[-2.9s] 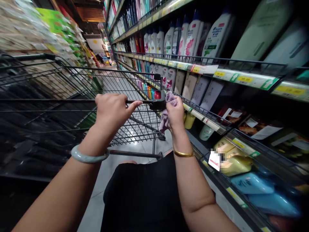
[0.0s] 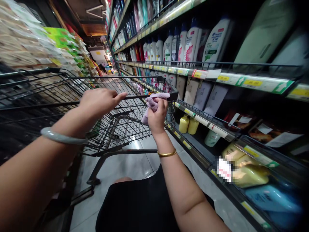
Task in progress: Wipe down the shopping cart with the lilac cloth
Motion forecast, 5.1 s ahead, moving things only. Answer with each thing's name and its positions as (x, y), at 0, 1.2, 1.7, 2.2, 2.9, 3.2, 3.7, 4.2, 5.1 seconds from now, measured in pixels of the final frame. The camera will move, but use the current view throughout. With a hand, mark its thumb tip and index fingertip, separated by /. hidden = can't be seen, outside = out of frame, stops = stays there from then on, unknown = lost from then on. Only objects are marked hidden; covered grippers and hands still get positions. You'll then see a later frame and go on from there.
black wire shopping cart: (109, 117) (109, 119) (116, 117) (115, 117) (113, 120) (119, 121) (117, 118) (113, 118) (104, 127)
lilac cloth: (154, 104) (153, 118) (159, 118) (151, 116) (136, 113) (159, 101) (143, 105) (132, 119) (151, 117)
left hand: (128, 94)/(114, 103) (126, 93)/(113, 103) (131, 93)/(116, 103) (132, 93)/(117, 104) (133, 93)/(121, 102) (136, 95)/(124, 102) (118, 95)/(107, 101) (106, 98)/(91, 108) (102, 109)/(86, 119)
right hand: (154, 108)/(155, 102) (156, 121)/(156, 116) (163, 119)/(165, 114) unknown

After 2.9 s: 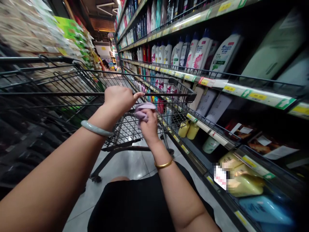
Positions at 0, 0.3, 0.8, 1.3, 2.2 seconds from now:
black wire shopping cart: (121, 116) (126, 118) (124, 114) (120, 114) (114, 122)
lilac cloth: (143, 111) (168, 102) (152, 105) (139, 118) (157, 117)
left hand: (144, 92)/(130, 99) (147, 94)/(132, 100) (130, 92)/(116, 97) (117, 93)/(100, 102) (117, 104)/(96, 112)
right hand: (149, 117)/(148, 110) (163, 108)/(165, 98) (153, 114)/(149, 105) (149, 122)/(142, 117) (160, 122)/(159, 114)

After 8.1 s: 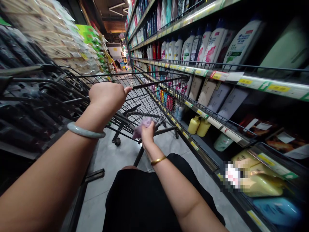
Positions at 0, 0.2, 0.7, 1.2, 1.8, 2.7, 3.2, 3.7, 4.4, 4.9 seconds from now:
black wire shopping cart: (135, 106) (137, 105) (137, 103) (128, 106) (114, 111) hidden hidden (113, 135) (94, 145) (92, 143)
lilac cloth: hidden (123, 119) (131, 115) (103, 96) (83, 98) (115, 118) (142, 132) (149, 143) (140, 123) (145, 125)
left hand: (132, 87)/(118, 96) (131, 87)/(120, 95) (128, 89)/(115, 98) (73, 86)/(65, 90) outside unknown

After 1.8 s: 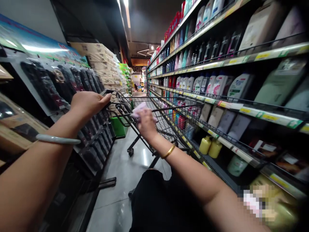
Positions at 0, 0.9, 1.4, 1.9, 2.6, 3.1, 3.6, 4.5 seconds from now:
black wire shopping cart: (154, 121) hidden hidden (172, 128) (167, 130) (165, 129) (166, 127) hidden
lilac cloth: (141, 111) (153, 125) (171, 136) (175, 145) (180, 126) (179, 129) (180, 128) (173, 107)
right hand: (141, 119)/(136, 113) (150, 135)/(150, 128) (169, 138)/(172, 132) (176, 141)/(176, 137) (177, 134)/(179, 124) (178, 136)/(181, 126) (177, 136)/(179, 129) (173, 119)/(173, 112)

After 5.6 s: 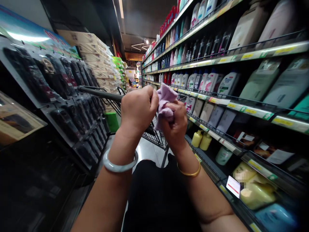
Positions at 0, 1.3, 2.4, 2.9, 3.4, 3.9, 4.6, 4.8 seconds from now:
black wire shopping cart: (149, 128) (149, 134) (154, 129) (155, 128) (146, 129) (138, 118) (137, 123) (140, 126)
lilac cloth: (165, 103) (174, 112) (170, 141) (172, 133) (167, 98) (152, 93) (148, 101) (164, 102)
left hand: (155, 92)/(153, 103) (156, 89)/(154, 92) (156, 90)/(155, 92) (156, 90)/(155, 93) (156, 92)/(154, 101) (128, 81)/(132, 96) (127, 85)/(130, 102) (134, 86)/(135, 102)
right hand: (164, 117)/(163, 109) (170, 122)/(175, 114) (171, 137)/(172, 134) (173, 132)/(175, 127) (164, 113)/(166, 104) (154, 98)/(148, 92) (160, 104)/(148, 99) (174, 105)/(166, 100)

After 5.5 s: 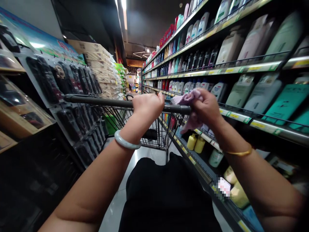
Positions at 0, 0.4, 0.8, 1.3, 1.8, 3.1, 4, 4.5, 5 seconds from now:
black wire shopping cart: (150, 128) (151, 128) (149, 124) (149, 123) (148, 125) (149, 121) (151, 119) (149, 120) (148, 120)
lilac cloth: (189, 104) (181, 96) (177, 95) (166, 98) (162, 100) (148, 97) (162, 101) (169, 103) hidden
left hand: (161, 94)/(156, 102) (161, 95)/(156, 100) (152, 95)/(143, 103) (144, 99)/(137, 100) (148, 96)/(138, 101) (135, 100)/(126, 106) (154, 101)/(148, 103) unknown
right hand: (189, 95)/(188, 98) (177, 97)/(179, 98) (174, 94)/(175, 94) (160, 94)/(163, 92) (151, 104)/(154, 100) (147, 92)/(152, 97) unknown

